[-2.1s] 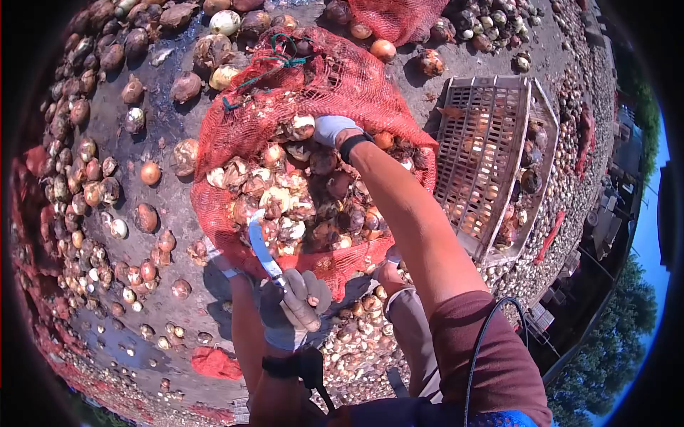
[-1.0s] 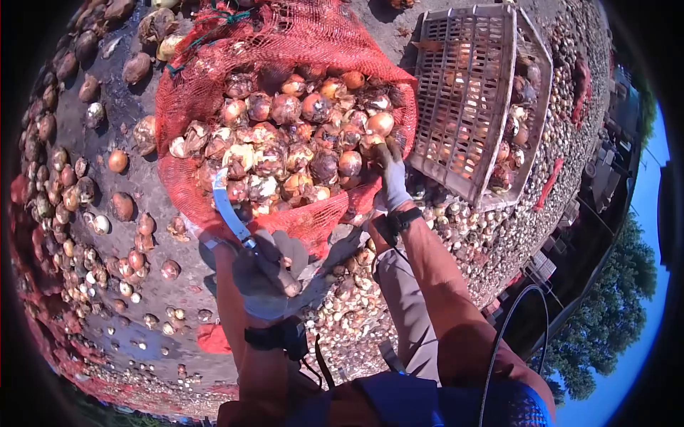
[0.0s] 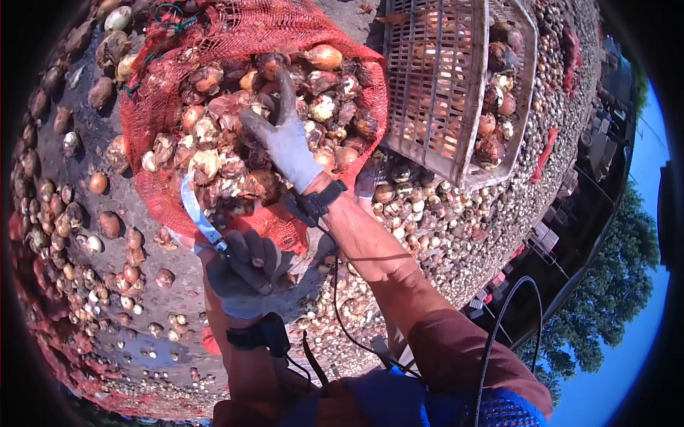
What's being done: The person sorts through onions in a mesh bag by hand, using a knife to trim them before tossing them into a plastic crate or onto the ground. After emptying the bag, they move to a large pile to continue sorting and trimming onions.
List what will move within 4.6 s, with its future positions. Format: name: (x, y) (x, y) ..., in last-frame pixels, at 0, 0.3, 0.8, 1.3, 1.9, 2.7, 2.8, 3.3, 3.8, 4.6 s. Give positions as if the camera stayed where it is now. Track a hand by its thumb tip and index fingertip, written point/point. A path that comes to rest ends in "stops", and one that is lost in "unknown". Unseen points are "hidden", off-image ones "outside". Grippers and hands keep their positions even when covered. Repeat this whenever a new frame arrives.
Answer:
curved knife with wooden handle: (222, 248) (218, 253) (212, 258) (214, 263) (225, 261) (236, 260) (278, 256) (313, 335) outside outside
red mesh onion bag: (251, 117) (251, 117) (251, 117) (251, 117) (251, 117) (257, 135) (254, 145) (247, 168) (222, 320) outside
dark mottled onion: hidden (354, 116) (390, 105) (516, 91) stops
small orange-brown onion: hidden hidden (315, 166) (315, 166) (299, 199) hidden hidden hidden hidden hidden
left hand: (216, 253)/(240, 263) (210, 257)/(234, 268) (203, 268)/(231, 273) (205, 270)/(232, 277) (216, 271)/(245, 273) (247, 271)/(266, 271) (286, 266)/(288, 268) (324, 339)/(326, 343) outside outside
right hand: (246, 115)/(277, 73) (356, 134)/(360, 103) (356, 131)/(400, 89) (328, 183)/(333, 149) (302, 209)/(318, 178) (325, 247)/(327, 243) (327, 270)/(330, 264) (388, 383)/(395, 372) outside outside

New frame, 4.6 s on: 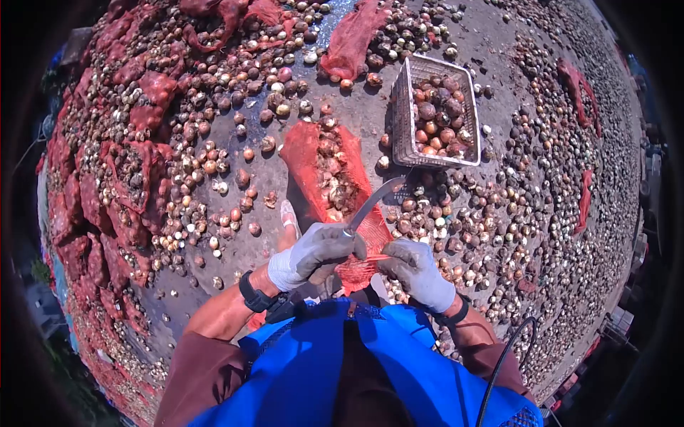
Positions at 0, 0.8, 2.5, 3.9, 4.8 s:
curved knife with wooden handle: (349, 232) (274, 19) (285, 158) (256, 177) (329, 218)
red mesh onion bag: (337, 192) (297, 76) (333, 160) (320, 173) (472, 285)
left hand: (348, 252)/(357, 258) (266, 7)/(282, 6) (282, 162)/(280, 167) (255, 178)/(256, 185) (330, 222)/(330, 228)
right hand: (380, 272)/(383, 265) (292, 26)/(294, 18) (346, 203)/(345, 206) (323, 194)/(321, 194) (525, 342)/(523, 331)

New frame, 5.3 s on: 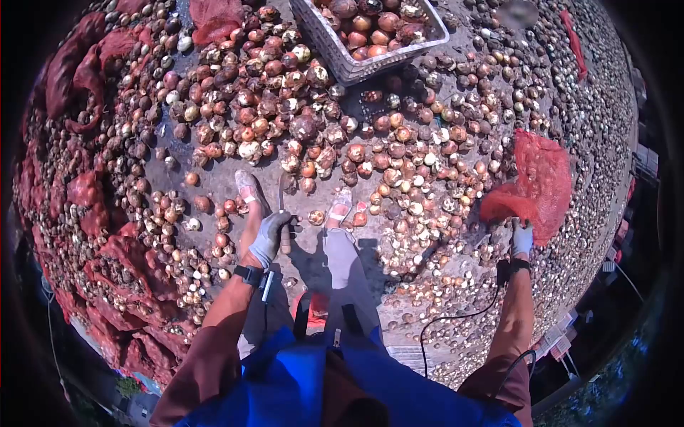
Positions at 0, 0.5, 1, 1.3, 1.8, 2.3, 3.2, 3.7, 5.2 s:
curved knife with wooden handle: (283, 216) (264, 189) (270, 177) (271, 175) (272, 173) (273, 176) (228, 188) stops
red mesh onion bag: (534, 190) (444, 151) stops
large flaky white-brown onion: (303, 128) (293, 121) (300, 129) (295, 123) (370, 38) hidden hidden hidden hidden
small whitish onion: hidden hidden hidden hidden hidden hidden (256, 156) (244, 149) (270, 152)
left hand: (283, 214)/(292, 218) (265, 189)/(276, 192) (270, 178)/(282, 182) (272, 175)/(284, 179) (273, 172)/(287, 174) (280, 179)/(285, 179) (245, 182)/(242, 183) (237, 188)/(245, 185) (230, 185)/(238, 184)
right hand: (514, 220)/(525, 220) (301, 137)/(292, 121) (324, 127)/(312, 129) (321, 127)/(311, 121) (396, 50)/(386, 28) (316, 130)/(325, 118) (256, 178)/(250, 174) (247, 157)/(236, 150) (288, 177)/(286, 164)

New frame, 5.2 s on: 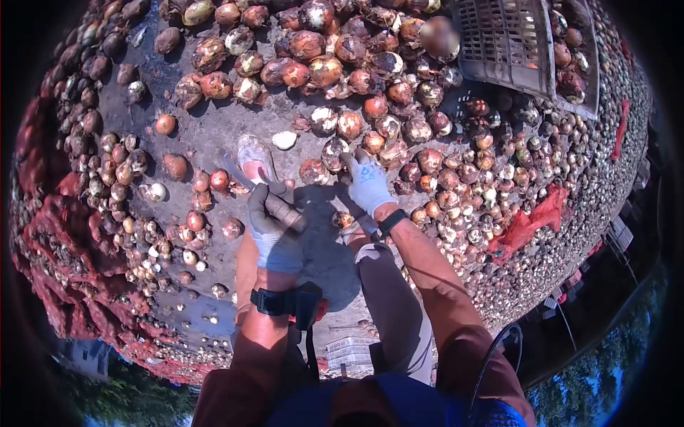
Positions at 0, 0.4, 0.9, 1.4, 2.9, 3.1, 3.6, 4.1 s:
curved knife with wooden handle: (260, 193) (247, 190) (233, 183) (227, 180) (189, 320) (192, 324) (145, 321) (171, 295)
left hand: (260, 190)/(280, 192) (254, 188)/(275, 192) (241, 181)/(261, 179) (227, 181)/(251, 174) (186, 316)/(189, 313) (189, 322)/(194, 320) (140, 320)/(144, 313) (167, 295)/(171, 289)
right hand: (348, 178)/(349, 154) (317, 53)/(326, 31) (328, 146)/(320, 122) (260, 70)/(254, 60) (214, 244)/(207, 228) (177, 233)/(173, 214) (153, 225)/(144, 211) (129, 182)/(116, 181)

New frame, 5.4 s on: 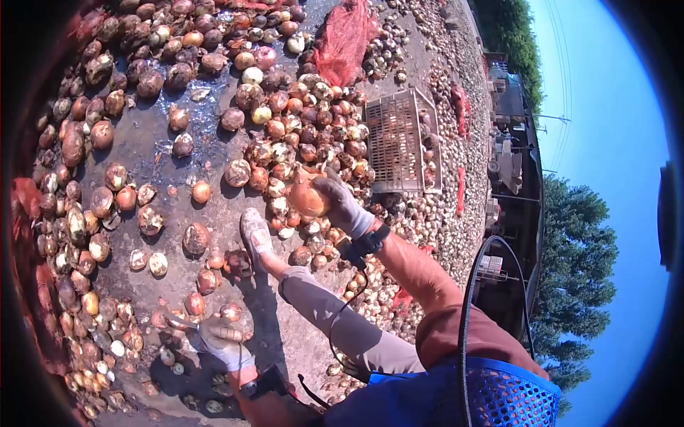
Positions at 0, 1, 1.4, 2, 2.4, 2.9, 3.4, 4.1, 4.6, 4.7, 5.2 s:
curved knife with wooden handle: (201, 327) (193, 370) (194, 375) (200, 367) (197, 365) (205, 342) (206, 379) outside outside outside hidden
peeling tan onion: (100, 234) (100, 234) (100, 234) (93, 242) (126, 253) (396, 153) hidden hidden hidden hidden hidden
left hand: (204, 324)/(216, 330) (192, 369)/(201, 359) (195, 375)/(204, 369) (200, 368)/(211, 359) (197, 363)/(209, 354) (209, 336)/(222, 334) (208, 377)/(219, 371) outside outside outside unknown
right hand: (317, 188)/(315, 173) (161, 301)/(144, 285) (88, 274)/(74, 259) (87, 278)/(75, 272) (105, 273)/(97, 278) (399, 159)/(412, 140) (416, 199)/(416, 195) (420, 204)/(415, 189) (413, 295)/(411, 292) (401, 290)/(401, 290) (387, 299)/(382, 297)

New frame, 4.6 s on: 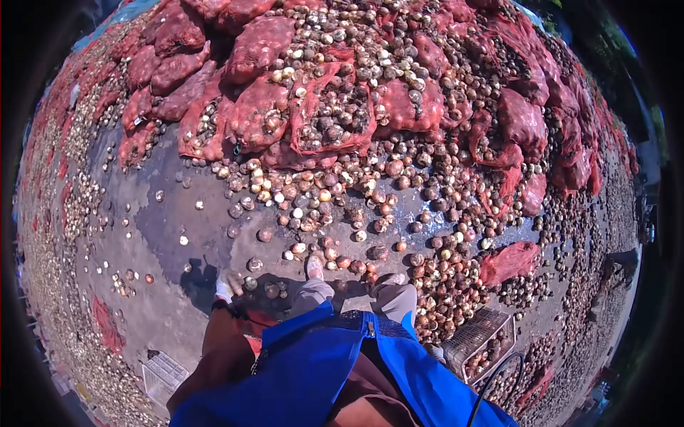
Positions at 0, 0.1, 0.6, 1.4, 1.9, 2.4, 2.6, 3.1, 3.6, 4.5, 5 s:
curved knife with wooden handle: (230, 278) (226, 270) (258, 219) (473, 142) (479, 119) (456, 88) (441, 70) (426, 64) (450, 93) (464, 129) (458, 96)
pale blotchy onion: hidden hidden hidden (409, 89) (409, 89) (409, 89) (409, 89) (405, 81) (407, 148) hidden hidden
left hand: (231, 269)/(235, 271) (226, 262)/(231, 265) (258, 212)/(263, 217) (479, 142)/(477, 152) (482, 119)/(482, 126) (457, 88)/(461, 95) (443, 69)/(449, 76) (428, 63)/(433, 71) (450, 91)/(454, 98) (464, 128)/(465, 136) (459, 95)/(461, 104)
right hand: (422, 345)/(422, 345) (418, 344)/(418, 345) (422, 320)/(420, 320) (473, 249)/(473, 250) (451, 158)/(454, 157) (426, 109)/(433, 103) (420, 84)/(429, 79) (419, 68)/(426, 66) (438, 130)/(439, 132) (468, 242)/(468, 247) (421, 118)/(428, 113)

